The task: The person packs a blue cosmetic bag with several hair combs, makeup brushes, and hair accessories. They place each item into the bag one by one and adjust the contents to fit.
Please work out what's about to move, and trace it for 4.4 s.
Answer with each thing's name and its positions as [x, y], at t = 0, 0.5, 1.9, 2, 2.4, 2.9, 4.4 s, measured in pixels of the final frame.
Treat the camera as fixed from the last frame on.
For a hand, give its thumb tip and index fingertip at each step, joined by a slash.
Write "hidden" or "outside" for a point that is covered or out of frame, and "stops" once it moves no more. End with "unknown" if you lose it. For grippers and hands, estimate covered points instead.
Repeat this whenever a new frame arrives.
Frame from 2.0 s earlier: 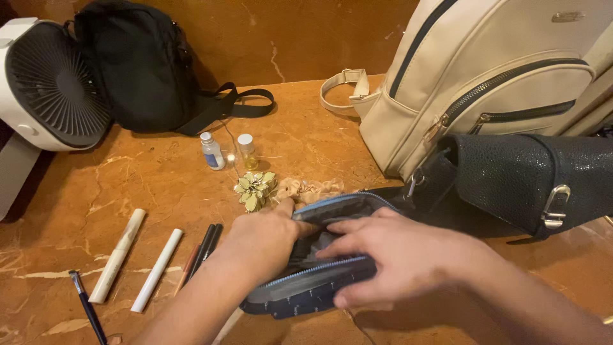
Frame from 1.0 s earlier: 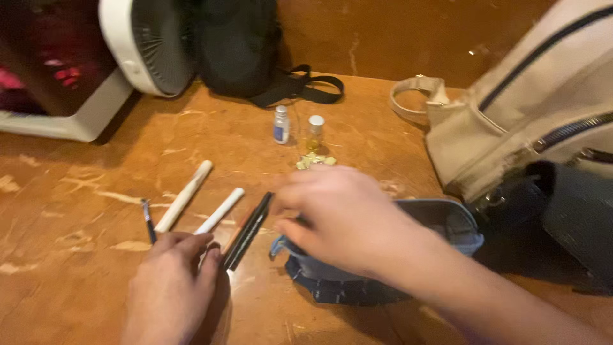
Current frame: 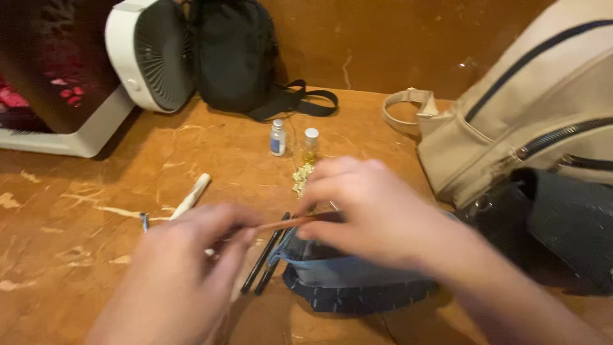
blue zippered cosmetic bag: [359, 270] [390, 264] [380, 254] [380, 254] [381, 257] [357, 264] [382, 256]
brown cosmetic pencil: [283, 224] [377, 229] hidden hidden hidden hidden hidden
black cosmetic pencil: [265, 253] [265, 253] [265, 253] [265, 253] [265, 253] [270, 244] [381, 231]
left hand: [244, 239]/[246, 227] [356, 226]/[360, 224] [365, 259]/[350, 254] [354, 257]/[361, 249] [376, 265]/[396, 261] [257, 242]/[249, 231] [349, 229]/[360, 226]
right hand: [312, 236]/[309, 219] [415, 233]/[396, 217] [420, 218]/[412, 207] [417, 217]/[410, 205] [398, 244]/[400, 204] [350, 234]/[354, 210] [405, 224]/[394, 214]

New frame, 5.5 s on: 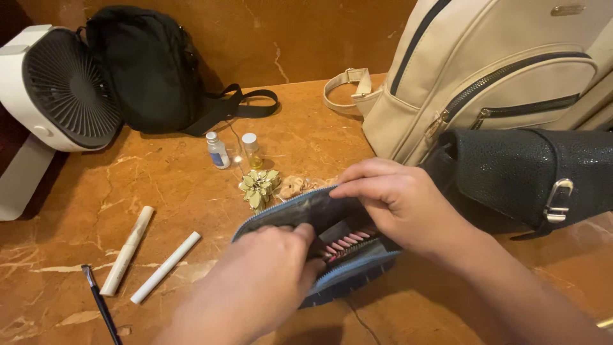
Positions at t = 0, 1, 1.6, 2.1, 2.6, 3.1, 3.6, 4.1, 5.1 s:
blue zippered cosmetic bag: [321, 249] [326, 250] [282, 267] [282, 267] [282, 267] [282, 267] [299, 254] [313, 250] [302, 248]
thin black makeup brush: [102, 306] [102, 306] [82, 297] [48, 302] [151, 272] [274, 236] hidden hidden hidden
left hand: [313, 267]/[302, 252] [280, 234]/[280, 209] [123, 312]/[101, 312] [74, 325]/[55, 299] [198, 284]/[207, 255] [246, 257]/[260, 239] [253, 252]/[266, 242] [307, 236]/[319, 227] [359, 253]/[347, 244]
right hand: [367, 201]/[340, 192] [329, 306]/[316, 255] [130, 324]/[120, 302] [89, 314]/[35, 289] [245, 254]/[235, 236] [333, 235]/[335, 219] [350, 230]/[329, 197] [380, 212]/[334, 197] [354, 208]/[328, 197]

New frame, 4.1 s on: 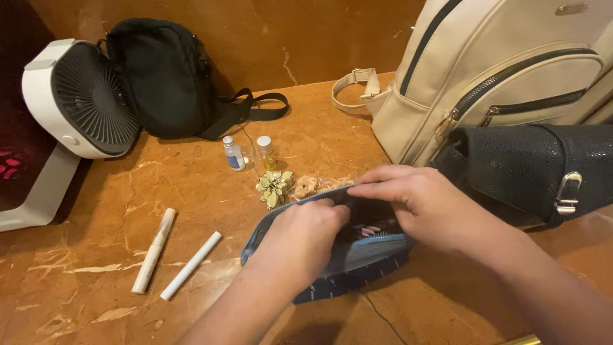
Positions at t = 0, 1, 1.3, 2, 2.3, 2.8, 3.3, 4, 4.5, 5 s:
slim white cosmetic pen: [191, 265] [191, 265] [191, 265] [191, 265] [191, 265] [175, 279] [135, 276] [327, 214] [346, 214] [328, 225]
left hand: [327, 232]/[338, 223] [379, 247]/[366, 239] [364, 247]/[349, 250] [387, 251]/[350, 252] [270, 233]/[273, 224] [181, 289]/[178, 288] [140, 281]/[146, 266] [302, 215]/[307, 206] [330, 220]/[332, 219] [311, 235]/[293, 197]
right hand: [398, 207]/[352, 193] [373, 203]/[347, 193] [386, 203]/[363, 195] [400, 204]/[367, 191] [361, 195]/[341, 186] [195, 277]/[182, 263] [182, 274]/[173, 261] [352, 251]/[357, 216] [352, 247]/[351, 240] [352, 249]/[342, 242]

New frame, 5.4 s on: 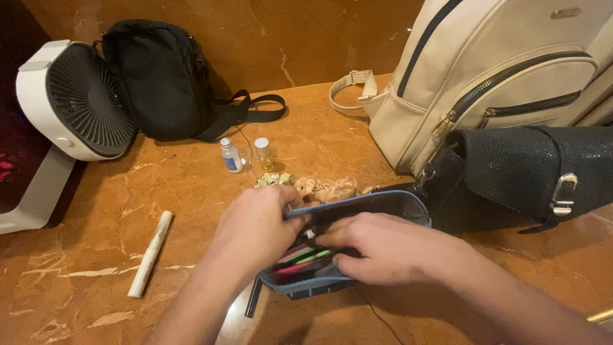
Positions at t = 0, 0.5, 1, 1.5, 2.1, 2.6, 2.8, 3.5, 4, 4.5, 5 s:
blue zippered cosmetic bag: [340, 242] [333, 247] [341, 249] [341, 249] [341, 249] [336, 257] [344, 250] [343, 241] [340, 240] [348, 246] [335, 246]
cream mascara tube: [150, 254] [150, 254] [151, 244] [147, 272] [168, 263] [330, 236] [346, 223] [352, 218] [356, 214] [370, 222] [364, 226]
left hand: [302, 222]/[299, 213] [301, 234]/[298, 218] [162, 252]/[137, 233] [152, 284]/[148, 271] [185, 267]/[189, 244] [313, 243]/[310, 241] [325, 235]/[325, 228] [328, 248]/[347, 220] [329, 259]/[345, 231] [367, 261]/[363, 225] [343, 262]/[322, 252]
right hand: [340, 260]/[318, 243] [332, 271]/[314, 253] [205, 298]/[202, 275] [187, 264]/[159, 247] [219, 257]/[205, 241] [361, 236]/[361, 218] [378, 227]/[366, 211] [400, 205]/[364, 197] [399, 206]/[365, 199] [403, 212]/[369, 203] [390, 216]/[366, 207]

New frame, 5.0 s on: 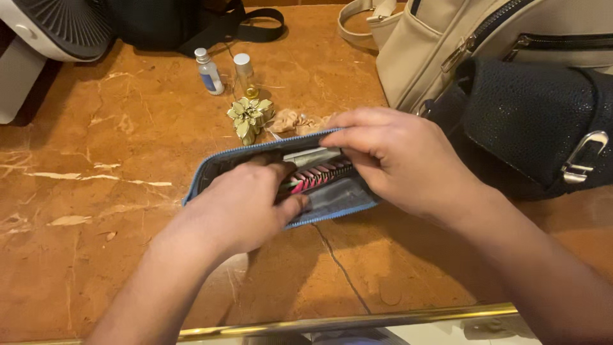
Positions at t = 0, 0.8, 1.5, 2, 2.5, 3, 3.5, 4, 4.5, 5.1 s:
blue zippered cosmetic bag: [287, 182] [297, 184] [286, 178] [296, 188] [304, 187] [302, 193] [310, 189] [298, 189] [299, 181] [287, 193]
thin silver hair clip: [275, 135] [280, 124] [286, 111] [325, 167] [320, 194] hidden hidden hidden hidden hidden
green comb: [271, 190] [271, 190] [271, 190] hidden hidden hidden hidden [290, 197] [290, 202] hidden
left hand: [297, 203]/[279, 189] [288, 136]/[291, 133] [271, 113]/[271, 110] [307, 198]/[310, 193] [298, 208]/[309, 199] [294, 227]/[303, 216] [293, 208]/[279, 202] [275, 238]/[281, 205] [260, 227]/[255, 220] [215, 185]/[217, 176]
right hand: [354, 157]/[327, 142] [361, 164]/[342, 159] [329, 138]/[322, 116] [345, 243]/[328, 225] [373, 244]/[337, 231] [363, 246]/[336, 236] [343, 238]/[340, 220] [345, 221]/[335, 198] [346, 215]/[353, 207] [311, 187]/[313, 181]

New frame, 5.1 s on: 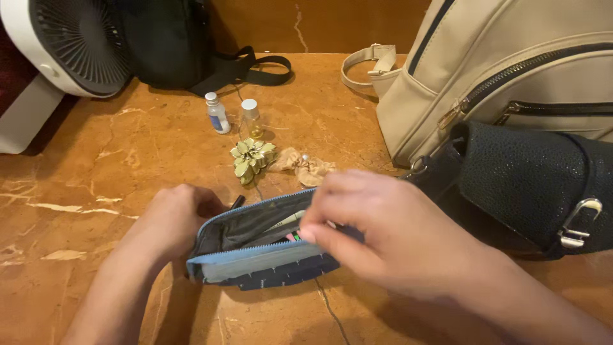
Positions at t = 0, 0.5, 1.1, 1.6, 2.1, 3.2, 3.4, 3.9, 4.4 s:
blue zippered cosmetic bag: [283, 244] [283, 244] [283, 244] [299, 244] [290, 237] [288, 236] [300, 234] [289, 235] [293, 238]
black cosmetic pencil: [235, 205] [208, 167] [307, 214] [303, 204] hidden hidden hidden hidden hidden
left hand: [216, 222]/[219, 212] [199, 184]/[198, 171] [281, 233]/[285, 226] [279, 218]/[283, 209] [306, 212]/[309, 210] [254, 236]/[264, 218] [249, 235]/[261, 226] [245, 231]/[243, 225] [254, 209]/[251, 198]
right hand: [310, 242]/[312, 233] [240, 177]/[216, 130] [340, 217]/[347, 190] [342, 205]/[327, 191] [350, 236]/[323, 185] [322, 238]/[322, 199] [294, 289]/[296, 234] [312, 275]/[286, 245] [305, 224]/[304, 198]

